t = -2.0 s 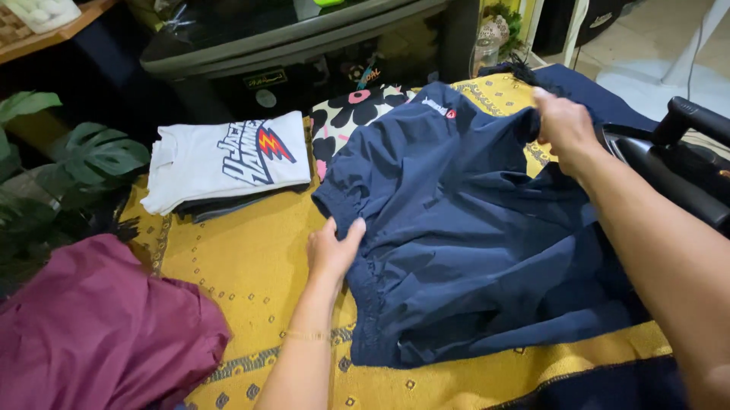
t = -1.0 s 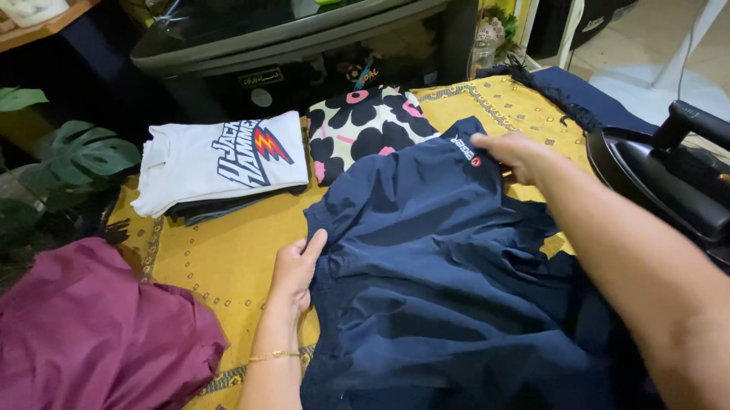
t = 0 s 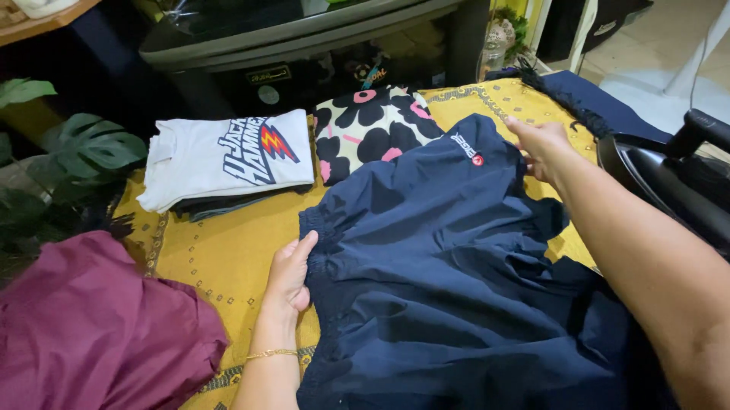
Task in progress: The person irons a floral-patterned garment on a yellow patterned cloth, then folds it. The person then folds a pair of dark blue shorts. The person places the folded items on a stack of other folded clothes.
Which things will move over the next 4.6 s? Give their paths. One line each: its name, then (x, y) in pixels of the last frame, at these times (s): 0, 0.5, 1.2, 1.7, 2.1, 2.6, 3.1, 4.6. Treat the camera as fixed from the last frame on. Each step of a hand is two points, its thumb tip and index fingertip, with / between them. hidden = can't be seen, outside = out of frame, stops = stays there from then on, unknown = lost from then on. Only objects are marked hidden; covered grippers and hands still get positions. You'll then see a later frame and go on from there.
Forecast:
dark blue shorts: (454, 282) (455, 275) (464, 294) (466, 288) (462, 280) (456, 274) (451, 281) (427, 193)
left hand: (317, 231)/(320, 235) (314, 231)/(316, 233) (318, 238)/(320, 237) (340, 259)/(346, 254) (339, 253)/(346, 250) (335, 240)/(346, 241) (301, 250)/(310, 241) (319, 269)/(330, 257)
right hand: (510, 117)/(532, 128) (511, 104)/(520, 108) (498, 211)/(522, 226) (521, 181)/(548, 180) (504, 224)/(512, 223) (512, 211)/(545, 213) (520, 201)/(523, 203) (554, 234)/(544, 227)

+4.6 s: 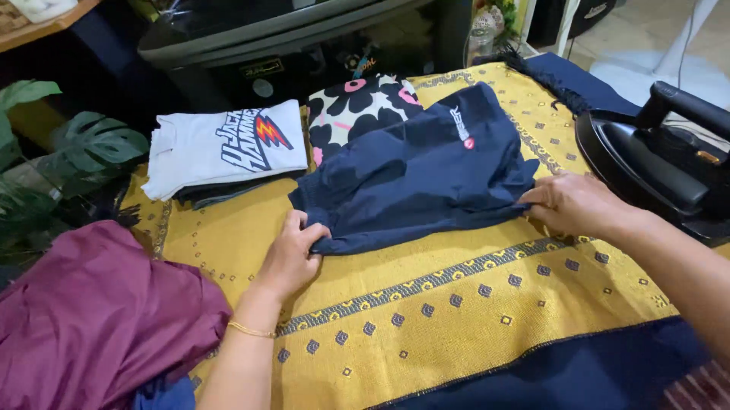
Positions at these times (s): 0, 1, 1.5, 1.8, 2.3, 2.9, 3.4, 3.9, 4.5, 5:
dark blue shorts: (416, 177) (426, 212) (426, 209) (427, 204) (427, 209) (430, 210) stops
left hand: (317, 249)/(326, 238) (337, 188)/(323, 192) (406, 215)/(385, 206) (420, 223)/(396, 186) (415, 225)/(387, 195) (406, 228)/(381, 189) (391, 237)/(355, 193) (402, 236)/(366, 194) (340, 225)/(304, 199) (343, 232)/(309, 207)
right hand: (535, 210)/(527, 205) (480, 196)/(516, 193) (468, 134)/(481, 138) (500, 102)/(501, 106) (488, 153)/(511, 164) (509, 161)/(530, 140) (423, 182)/(433, 160) (422, 195)/(431, 174) (453, 195)/(476, 169) (430, 178)/(445, 155)

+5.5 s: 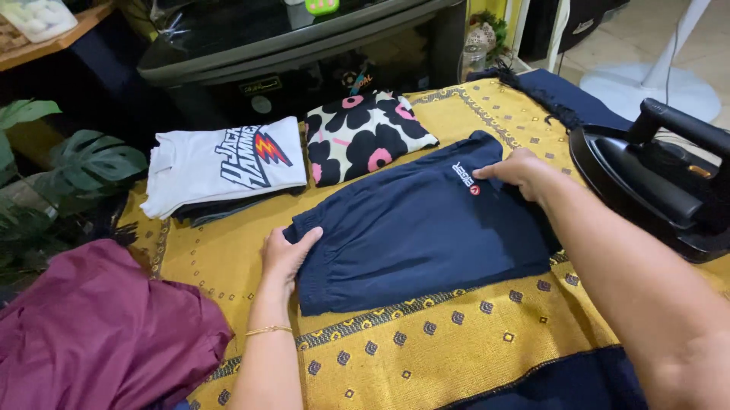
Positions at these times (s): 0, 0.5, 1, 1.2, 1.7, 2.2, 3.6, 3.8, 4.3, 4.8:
dark blue shorts: (428, 228) (432, 103) (443, 208) (438, 204) (437, 205) (445, 209) (457, 218) (456, 213) stops
left hand: (329, 234)/(303, 235) (286, 175)/(260, 145) (323, 233)/(317, 221) (335, 222)/(307, 214) (337, 217)/(314, 213) (312, 222)/(308, 206) (410, 279)/(401, 257) (403, 272)/(396, 264) (407, 273)/(401, 260) (410, 271)/(406, 264)
right hand: (477, 176)/(500, 171) (524, 95)/(530, 73) (545, 164)/(541, 166) (502, 196)/(549, 192) (530, 171)/(549, 172) (560, 219)/(533, 161) (524, 175)/(533, 148) (532, 171)/(534, 150) (534, 177)/(531, 160) (535, 175)/(523, 155)

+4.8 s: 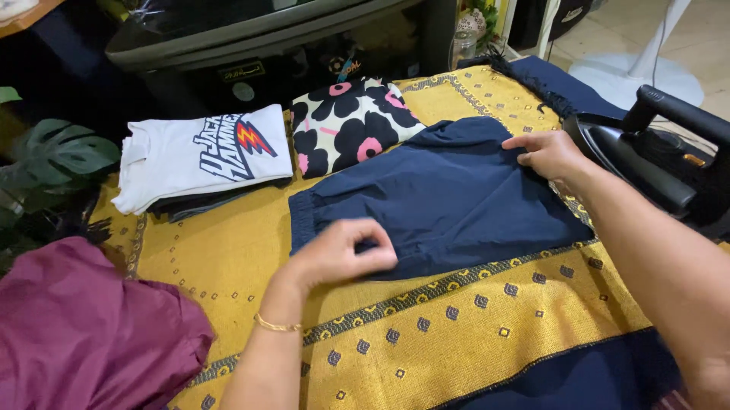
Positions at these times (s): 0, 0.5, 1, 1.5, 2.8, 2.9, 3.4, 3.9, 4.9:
dark blue shorts: (440, 202) (432, 204) (426, 204) (426, 204) (419, 197) (427, 195) (428, 198) stops
left hand: (392, 264)/(388, 257) (362, 215)/(346, 196) (386, 216)/(355, 177) (377, 226)/(335, 196) (295, 218)/(278, 190) (306, 216)/(303, 190) (314, 229)/(317, 200) (374, 219)/(355, 197) (371, 243)/(341, 202)
right hand: (515, 162)/(503, 142) (488, 146)/(479, 118) (438, 156)/(441, 122) (472, 188)/(492, 164) (515, 242)/(495, 215) (527, 222)/(510, 215) (568, 242)/(539, 219) (389, 205)/(386, 184) (410, 166)/(423, 140)

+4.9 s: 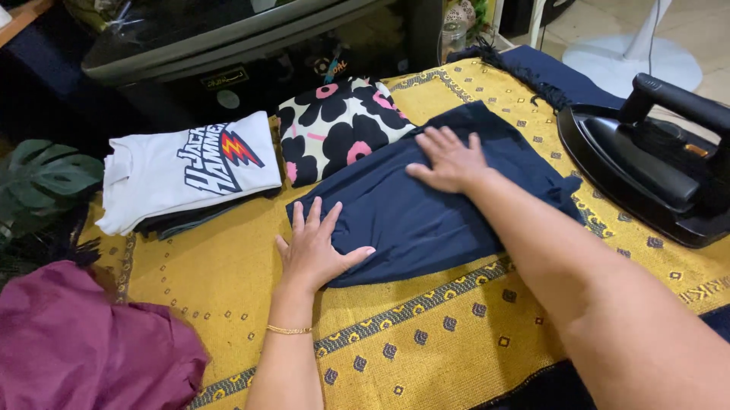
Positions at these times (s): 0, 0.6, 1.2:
dark blue shorts: (431, 202) (430, 204) (412, 143)
left hand: (370, 248)/(338, 207) (327, 226)/(300, 225) (271, 194)/(249, 165)
right hand: (407, 166)/(419, 139) (497, 148)/(533, 130) (520, 100)/(513, 52)

